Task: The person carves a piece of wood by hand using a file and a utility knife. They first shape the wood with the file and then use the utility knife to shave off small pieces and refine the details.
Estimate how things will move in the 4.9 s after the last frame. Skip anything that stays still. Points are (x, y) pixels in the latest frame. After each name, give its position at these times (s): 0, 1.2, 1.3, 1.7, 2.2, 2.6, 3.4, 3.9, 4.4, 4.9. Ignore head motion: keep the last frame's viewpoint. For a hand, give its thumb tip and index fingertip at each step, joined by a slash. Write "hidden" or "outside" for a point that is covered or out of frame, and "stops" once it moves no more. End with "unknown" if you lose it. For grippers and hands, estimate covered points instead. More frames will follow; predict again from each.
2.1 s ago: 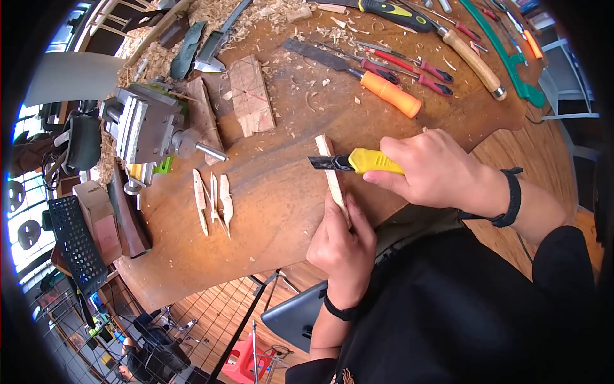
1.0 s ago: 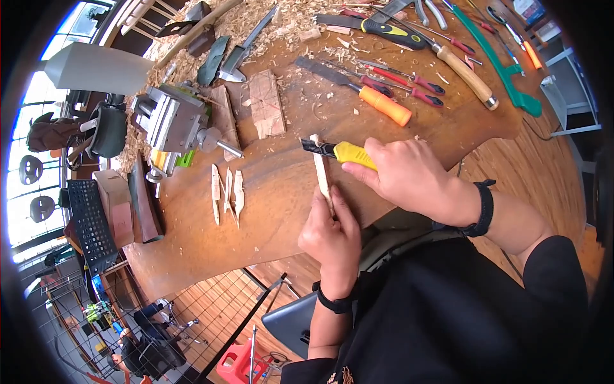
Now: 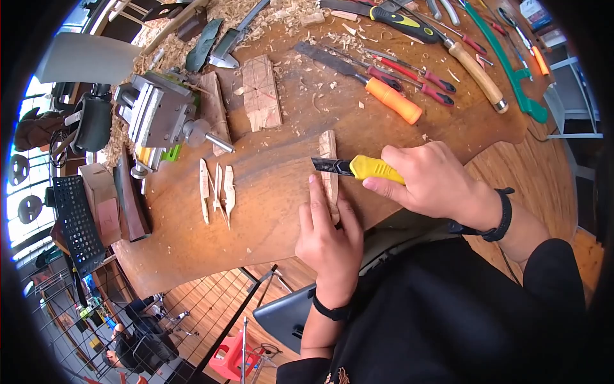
yellow utility knife: (370, 169) (364, 166) (373, 167) (360, 127) (364, 165) (358, 164) (375, 168) (354, 167) (360, 167) (347, 159)
narrow wood strip with marked lines: (330, 179) (325, 175) (325, 175) (337, 176) (330, 174) (323, 173) (334, 179) (323, 175) (318, 176) (316, 173)
left hand: (339, 195)/(314, 175) (337, 184)/(324, 191) (335, 184)/(324, 190) (344, 190)/(338, 199) (344, 187)/(332, 192) (336, 184)/(331, 196) (343, 191)/(340, 212) (335, 189)/(335, 210) (326, 186)/(328, 211) (329, 186)/(330, 208)
right hand: (368, 186)/(400, 171) (364, 183)/(395, 172) (370, 186)/(400, 174) (357, 143)/(390, 140) (361, 182)/(394, 169) (355, 180)/(388, 170) (373, 185)/(402, 173) (349, 184)/(381, 177) (356, 181)/(386, 175) (342, 174)/(374, 168)

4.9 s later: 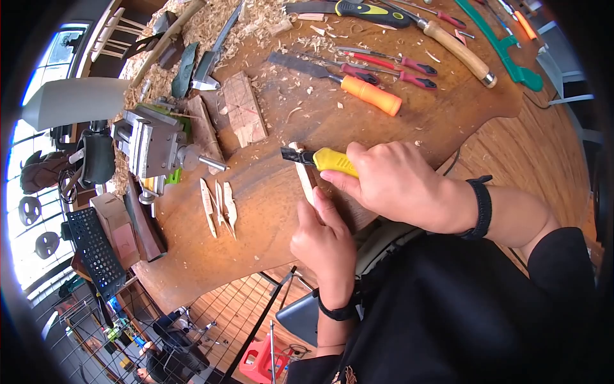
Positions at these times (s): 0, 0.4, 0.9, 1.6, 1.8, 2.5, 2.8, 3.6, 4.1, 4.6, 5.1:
yellow utility knife: (332, 161) (340, 164) (336, 138) (350, 176) (348, 178) (342, 179) (348, 179) (342, 174) (353, 171) (368, 173) (365, 179)
narrow wood strip with marked lines: (305, 179) (306, 181) (309, 183) (314, 188) (316, 190) (315, 189) (319, 190) stops
left hand: (318, 190)/(324, 211) (312, 191)/(320, 212) (314, 195)/(323, 214) (308, 199)/(316, 205) (329, 195)/(304, 187) (327, 193)/(305, 189) (330, 194)/(308, 189) (331, 194)/(309, 189) (333, 194)/(310, 188) (336, 198)/(311, 191) (324, 196)/(319, 199)
right hand: (327, 178)/(361, 166) (335, 180)/(368, 170) (329, 156)/(366, 152) (351, 193)/(384, 179) (350, 194)/(383, 179) (340, 195)/(374, 181) (346, 198)/(379, 178) (340, 191)/(374, 174) (352, 189)/(385, 171) (365, 187)/(397, 174) (365, 195)/(396, 180)

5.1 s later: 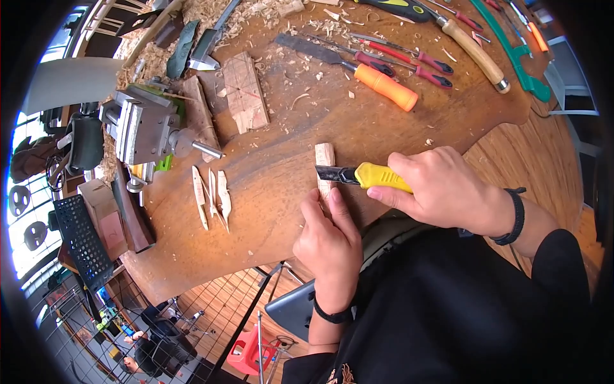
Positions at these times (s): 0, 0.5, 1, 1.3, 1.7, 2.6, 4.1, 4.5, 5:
yellow utility knife: (374, 176) (352, 173) (358, 173) (361, 168) (366, 163) (356, 167) (346, 139) (368, 156) (343, 151)
narrow wood strip with marked lines: (327, 185) (317, 183) (318, 181) (321, 181) (321, 175) (320, 175) (322, 168) (324, 170) (315, 169)
left hand: (329, 192)/(322, 194) (326, 187)/(324, 201) (324, 190)/(325, 205) (331, 189)/(314, 182) (330, 182)/(312, 180) (333, 184)/(315, 176) (333, 185)/(311, 175) (331, 189)/(311, 173) (328, 183)/(304, 174)
right hand: (374, 194)/(405, 179) (349, 193)/(384, 176) (358, 188)/(393, 183) (360, 188)/(392, 170) (359, 184)/(389, 163) (352, 188)/(388, 166) (337, 160)/(376, 149) (357, 176)/(394, 162) (334, 168)/(373, 161)

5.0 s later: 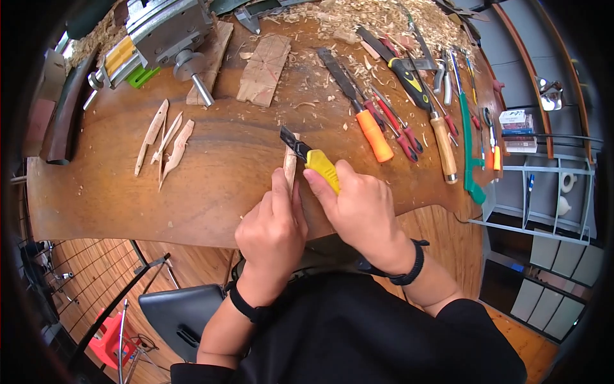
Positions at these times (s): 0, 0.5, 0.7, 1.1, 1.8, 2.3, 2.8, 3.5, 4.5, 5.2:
yellow utility knife: (320, 166) (331, 176) (327, 149) (341, 184) (337, 184) (332, 183) (337, 187) (346, 186) (335, 182) (338, 182)
narrow wood strip with marked lines: (290, 168) (289, 174) (291, 180) (298, 178) (298, 183) (296, 182) (293, 181) (296, 178) (300, 184) (301, 183)
left hand: (293, 187)/(279, 168) (294, 186)/(283, 169) (296, 191)/(286, 174) (298, 192)/(287, 167) (304, 194)/(287, 168) (302, 197)/(283, 170) (300, 194)/(281, 172) (303, 193)/(283, 169) stops
right hand: (308, 176)/(338, 186) (321, 184)/(347, 194) (319, 158)/(345, 172) (335, 195)/(358, 203) (332, 194)/(357, 199) (324, 193)/(352, 200) (331, 199)/(357, 202) (337, 198)/(365, 199) (327, 193)/(355, 196) (331, 196)/(358, 198)

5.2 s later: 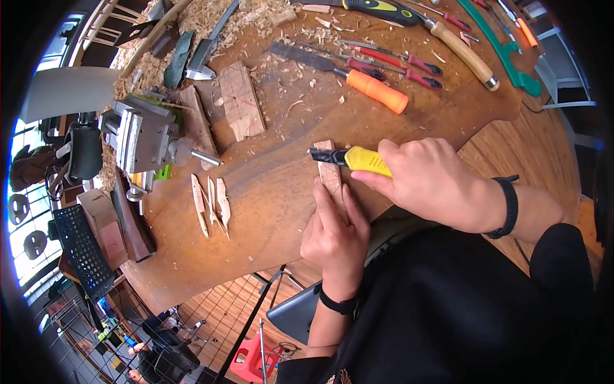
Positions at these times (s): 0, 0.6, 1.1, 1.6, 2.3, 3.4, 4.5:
yellow utility knife: (364, 160) (370, 158) (363, 154) (367, 156) (380, 155) (367, 175) (379, 168)
left hand: (342, 188)/(313, 177) (345, 189)/(317, 178) (345, 190)/(319, 178) (345, 189)/(318, 178) (351, 194)/(322, 180) (340, 186)/(322, 188) (339, 186)/(324, 182)
right hand: (360, 180)/(394, 164) (367, 175)/(400, 161) (360, 171)/(391, 155) (362, 174)/(393, 159) (375, 168)/(408, 162) (365, 196)/(398, 176) (372, 187)/(402, 172)

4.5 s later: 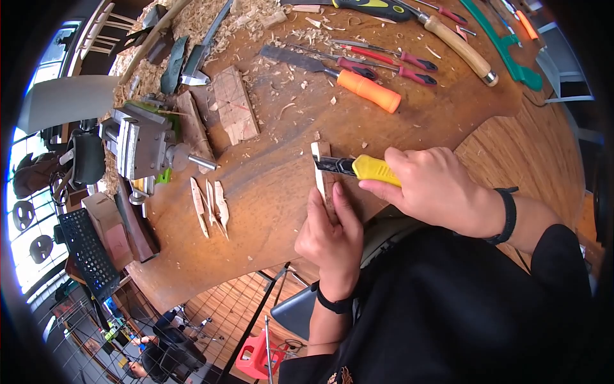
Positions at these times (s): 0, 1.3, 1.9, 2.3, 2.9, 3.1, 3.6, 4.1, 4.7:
yellow utility knife: (372, 169) (362, 167) (362, 158) (356, 158) (373, 161) (372, 171) (372, 180) stops
right hand: (365, 188)/(397, 172) (356, 186)/(389, 168) (356, 177)/(390, 163) (349, 173)/(385, 162) (365, 177)/(400, 168) (366, 190)/(401, 174) (368, 199)/(401, 179) (368, 203)/(405, 184) (368, 197)/(403, 179)

